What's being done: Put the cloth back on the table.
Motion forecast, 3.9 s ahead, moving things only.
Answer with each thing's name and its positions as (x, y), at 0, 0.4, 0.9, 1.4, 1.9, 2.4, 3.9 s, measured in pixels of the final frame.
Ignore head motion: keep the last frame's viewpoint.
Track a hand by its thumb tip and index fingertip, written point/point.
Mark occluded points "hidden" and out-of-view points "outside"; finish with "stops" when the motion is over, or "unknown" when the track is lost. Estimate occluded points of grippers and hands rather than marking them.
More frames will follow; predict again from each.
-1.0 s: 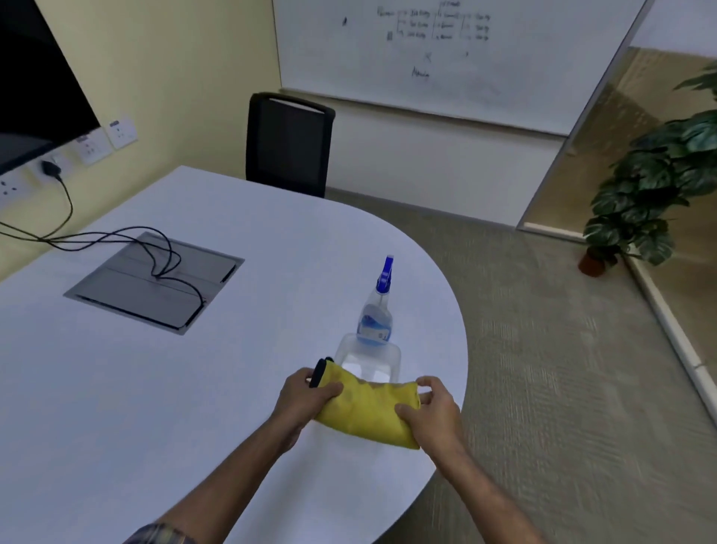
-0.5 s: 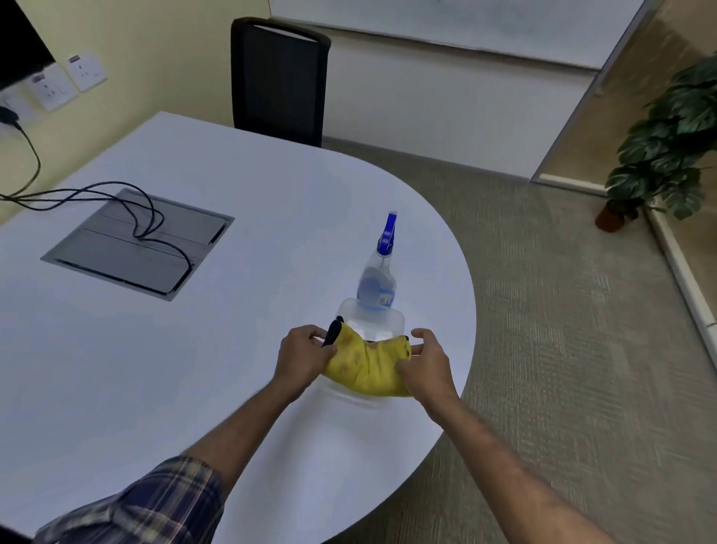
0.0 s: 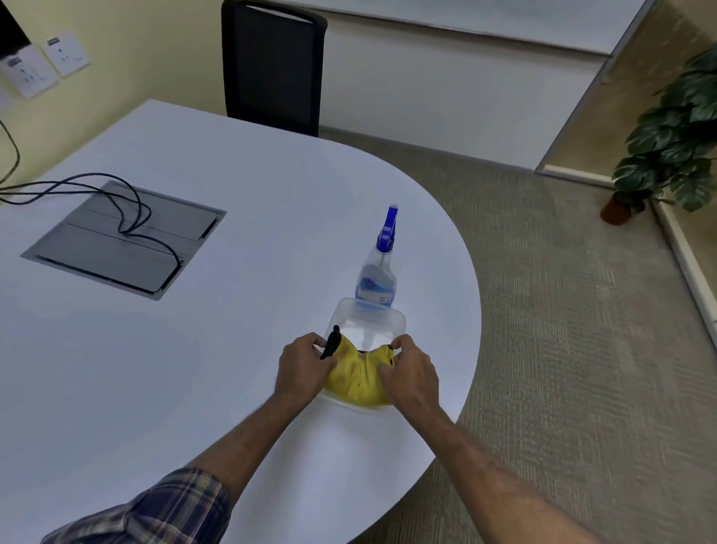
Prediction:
clear spray bottle with blue nozzle: (379, 265) (379, 265) (379, 265) (379, 265) (383, 261) (382, 254) (367, 311)
left hand: (334, 359)/(326, 348) (331, 353)/(328, 347) (335, 358)/(332, 343) (371, 275)/(360, 247) (381, 260)/(375, 239) (374, 258)/(372, 232) (359, 309)/(351, 277)
right hand: (388, 369)/(391, 351) (381, 357)/(384, 356) (378, 356)/(378, 352) (379, 265)/(401, 242) (377, 256)/(384, 238) (375, 252)/(381, 226) (357, 309)/(371, 281)

